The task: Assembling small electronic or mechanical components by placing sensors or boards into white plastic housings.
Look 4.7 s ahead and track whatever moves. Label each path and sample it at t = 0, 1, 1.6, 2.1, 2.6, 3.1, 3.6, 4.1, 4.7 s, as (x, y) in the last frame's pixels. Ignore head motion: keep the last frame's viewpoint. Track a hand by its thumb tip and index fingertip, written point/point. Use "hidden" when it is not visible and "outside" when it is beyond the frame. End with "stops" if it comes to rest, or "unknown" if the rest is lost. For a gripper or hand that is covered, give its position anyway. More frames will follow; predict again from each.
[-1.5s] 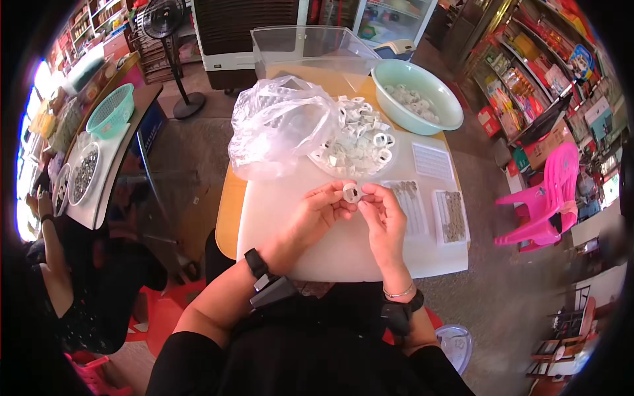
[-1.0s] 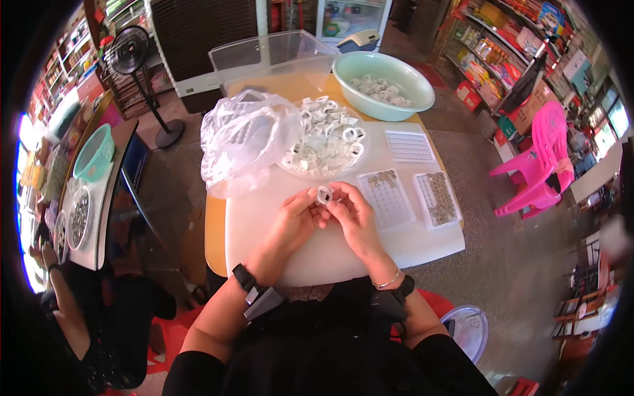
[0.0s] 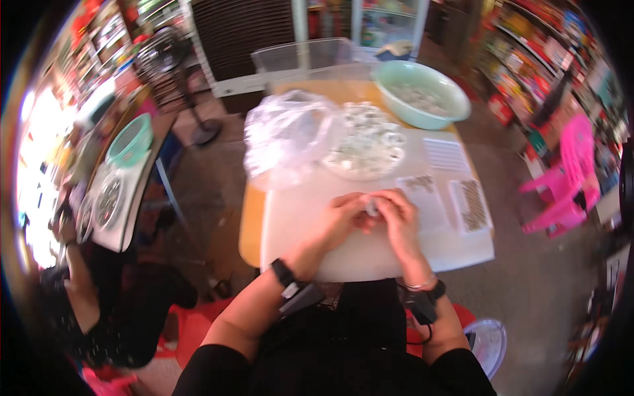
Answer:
silver button cell battery: hidden hidden hidden hidden hidden hidden hidden (396, 189) (372, 209)
right hand: (380, 201)/(373, 198) (383, 196)/(379, 197) (376, 198)/(372, 193) (380, 202)/(379, 199) (379, 201)/(380, 195) (427, 180)/(423, 177) (409, 191)/(408, 186) (402, 193)/(403, 189) (380, 210)/(381, 207)

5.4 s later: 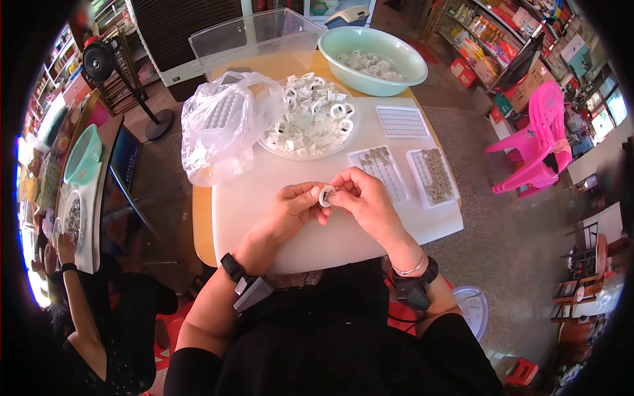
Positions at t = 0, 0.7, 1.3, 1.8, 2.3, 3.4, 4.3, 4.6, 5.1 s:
right hand: (332, 195)/(335, 188) (376, 160)/(376, 160) (334, 193)/(339, 193) (337, 197)/(336, 190) (335, 199)/(331, 189) (334, 189)/(333, 186) (330, 192)/(327, 182) (331, 196)/(332, 181) (327, 200)/(330, 192)

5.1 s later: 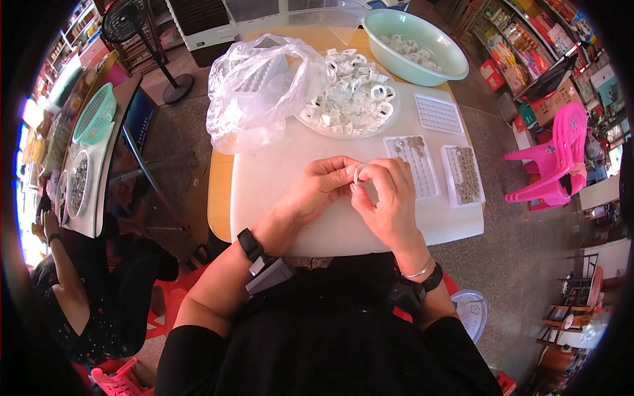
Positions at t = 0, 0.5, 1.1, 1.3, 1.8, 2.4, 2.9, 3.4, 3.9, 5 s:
round white plastic housing: (359, 175) (354, 180) (353, 162) (351, 157) (353, 159) (344, 152) (344, 153) (346, 156) (345, 160) (356, 175)
small translucent plastic cover: hidden hidden hidden hidden (361, 119) (363, 174) (364, 178) (360, 186) (362, 187) (360, 177)
left hand: (351, 165)/(363, 168) (347, 161)/(360, 175) (342, 160)/(358, 159) (339, 156)/(353, 155) (339, 156)/(354, 156) (330, 150)/(347, 152) (331, 150)/(347, 152) (332, 152)/(348, 154) (330, 154)/(351, 154) (341, 170)/(361, 163)
right hand: (359, 185)/(366, 177) (365, 173)/(365, 172) (371, 151)/(374, 154) (372, 113)/(373, 111) (366, 123)/(366, 115) (370, 182)/(366, 172) (370, 177)/(370, 171) (369, 187)/(366, 181) (372, 191)/(369, 186) (372, 186)/(369, 179)

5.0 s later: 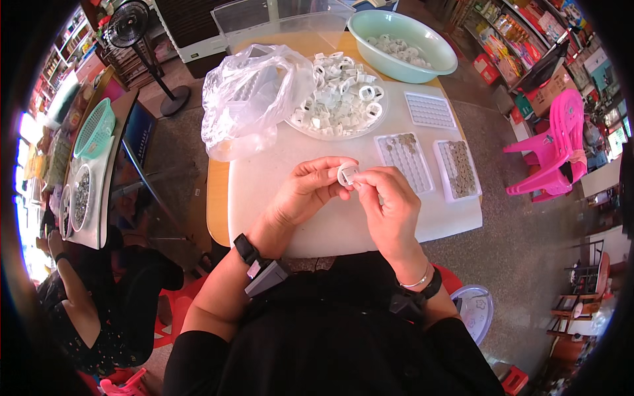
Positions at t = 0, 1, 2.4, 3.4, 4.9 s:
left hand: (333, 170)/(353, 163) (337, 172)/(352, 166) (343, 174)/(346, 165) (347, 171)/(354, 169) (332, 161)/(348, 153)
right hand: (363, 184)/(360, 178) (369, 181)/(363, 176) (355, 177)/(359, 176) (366, 87)/(360, 79) (358, 163)/(356, 168)

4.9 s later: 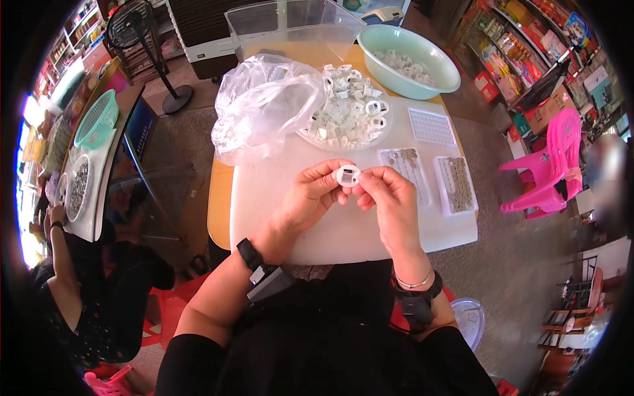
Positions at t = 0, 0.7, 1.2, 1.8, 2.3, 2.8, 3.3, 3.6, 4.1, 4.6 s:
round white plastic housing: (348, 175) (349, 198) (354, 191) (354, 189) (356, 191) (359, 194) (358, 194) (356, 196) (357, 207) (354, 205)
silver button cell battery: hidden hidden hidden (381, 178) (369, 191) (362, 195) (363, 191) (360, 197) (360, 209) hidden
left hand: (336, 173)/(352, 166) (334, 182)/(350, 185) (343, 186)/(356, 184) (342, 184)/(354, 180) unknown
right hand: (362, 176)/(359, 180) (361, 190)/(363, 194) (420, 160)/(420, 160) (388, 184)/(390, 178) (375, 198)/(374, 190) (371, 193)/(370, 185) (373, 196)/(373, 186) (371, 200)/(372, 194) (369, 208)/(370, 206) (366, 204)/(367, 196)

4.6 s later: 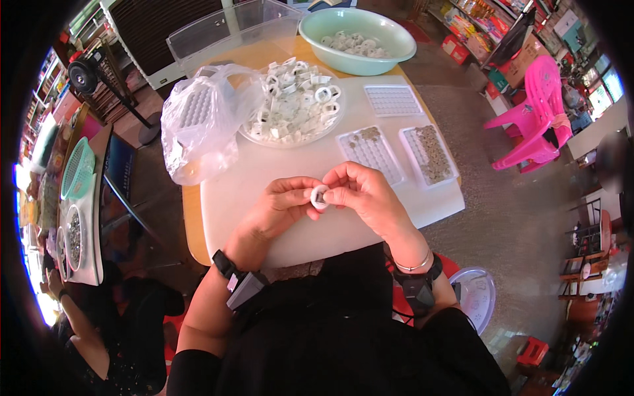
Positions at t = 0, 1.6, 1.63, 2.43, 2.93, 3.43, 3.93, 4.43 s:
round white plastic housing: (320, 197) (318, 185) (318, 185) (321, 188) (319, 182) (310, 175) (311, 181) (313, 186)
silver button cell battery: hidden (321, 185) (321, 184) (326, 184) (329, 184) (339, 177) (314, 179) (316, 186)
left hand: (311, 192)/(324, 189) (305, 178)/(320, 176) (305, 177)/(320, 176) (310, 182)/(323, 180) (306, 178)/(317, 175) (307, 175)/(306, 166) (296, 175)/(310, 170) (299, 180)/(314, 176)
right hand: (330, 194)/(330, 186) (331, 184)/(330, 179) (331, 185)/(330, 178) (329, 183)/(330, 181) (338, 186)/(336, 179) (348, 178)/(347, 174) (326, 181)/(324, 174) (327, 189)/(324, 182)

